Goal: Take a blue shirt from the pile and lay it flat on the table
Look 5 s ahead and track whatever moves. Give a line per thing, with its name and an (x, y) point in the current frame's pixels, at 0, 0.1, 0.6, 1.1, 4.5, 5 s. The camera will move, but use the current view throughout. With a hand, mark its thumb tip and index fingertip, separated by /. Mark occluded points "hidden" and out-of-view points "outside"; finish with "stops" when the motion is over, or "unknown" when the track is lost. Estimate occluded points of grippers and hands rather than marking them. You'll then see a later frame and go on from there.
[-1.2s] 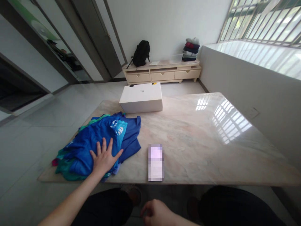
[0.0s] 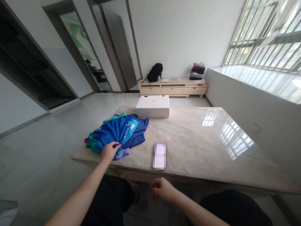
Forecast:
bright blue T-shirt with white print: (115, 132) (115, 132) (128, 151) (146, 211) hidden (167, 219)
left hand: (121, 143)/(119, 145) (122, 141)/(119, 144) (125, 164)/(126, 162) (146, 172)/(147, 171) unknown
right hand: (154, 193)/(149, 189) (154, 192)/(150, 188) (153, 174)/(145, 182) (147, 207)/(143, 198) unknown

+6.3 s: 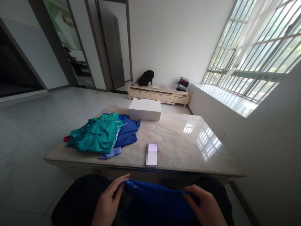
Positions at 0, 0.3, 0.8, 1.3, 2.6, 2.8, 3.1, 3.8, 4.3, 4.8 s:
bright blue T-shirt with white print: (158, 203) (152, 199) (165, 196) (194, 201) (169, 209) (165, 212) (162, 215) (164, 203) (167, 201) (169, 206)
left hand: (124, 184)/(128, 178) (116, 181)/(119, 180) (136, 187)/(139, 177) (154, 195)/(161, 189) (141, 198)/(146, 194) (139, 198)/(143, 193) (134, 203)/(133, 198) (168, 205)/(168, 205) (165, 209)/(168, 201) (161, 209)/(168, 208)
right hand: (183, 193)/(183, 197) (188, 200)/(192, 208) (189, 187)/(182, 188) (226, 190)/(217, 186) (204, 196)/(200, 188) (198, 205)/(193, 200) (193, 207)/(191, 207) (169, 208)/(165, 210) (171, 210)/(163, 210) (175, 209)/(171, 197)

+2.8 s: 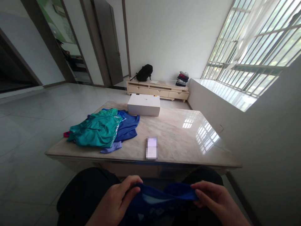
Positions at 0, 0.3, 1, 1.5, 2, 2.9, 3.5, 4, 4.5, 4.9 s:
bright blue T-shirt with white print: (164, 200) (161, 202) (163, 192) (166, 190) (167, 194) (167, 205) (168, 202) (163, 205) (167, 201) (166, 201)
left hand: (139, 188)/(143, 183) (134, 192)/(134, 187) (166, 193)/(167, 194) (164, 196)/(167, 190) (160, 197)/(166, 196) (157, 196)/(161, 194) (162, 204)/(167, 202) (152, 192)/(156, 190) (155, 189)/(160, 187) (158, 213)/(166, 205)
right hand: (195, 193)/(190, 189) (190, 195)/(188, 195) (167, 196)/(164, 198) (169, 197)/(162, 198) (173, 197)/(170, 186) (173, 197)/(172, 192) (163, 212)/(160, 206) (177, 211)/(180, 207) (180, 202)/(182, 204) outside/(160, 215)

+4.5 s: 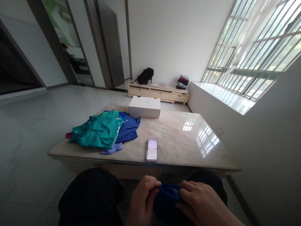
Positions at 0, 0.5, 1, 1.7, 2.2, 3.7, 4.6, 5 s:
bright blue T-shirt with white print: (167, 201) (166, 200) (164, 208) (165, 202) (164, 210) (164, 206) (169, 204) (165, 205)
left hand: (156, 189)/(161, 187) (159, 211)/(166, 203) (155, 212)/(158, 208) (160, 203)/(159, 206) (162, 212)/(162, 211) (156, 199)/(159, 193) (157, 205)/(162, 200) (153, 200)/(157, 193)
right hand: (180, 203)/(181, 205) outside/(160, 215) outside/(156, 224) (160, 216)/(156, 211) (158, 221)/(161, 215) (183, 218)/(186, 215) (183, 205)/(185, 208) (180, 216)/(183, 210)

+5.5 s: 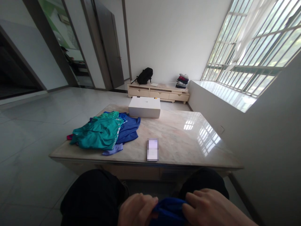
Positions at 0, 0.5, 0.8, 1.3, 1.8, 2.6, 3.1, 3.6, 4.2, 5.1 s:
bright blue T-shirt with white print: (168, 211) (169, 204) (180, 137) (205, 63) (180, 143) (186, 133) (188, 133) (176, 125) (174, 128) (185, 128)
left hand: (151, 208)/(155, 202) (158, 198)/(161, 191) (174, 106)/(174, 110) (207, 23)/(200, 36) (176, 138)/(179, 140) (172, 134)/(176, 131) (168, 129)/(168, 130) (166, 112)/(167, 110) (117, 132)/(111, 127) (110, 137)/(107, 134)
right hand: (181, 223)/(190, 216) (188, 202)/(193, 206) (198, 112)/(198, 111) (241, 39)/(232, 53) (206, 145)/(205, 144) (211, 129)/(210, 129) (215, 130)/(215, 132) (187, 107)/(189, 108) (170, 140)/(172, 134) (181, 135)/(181, 132)

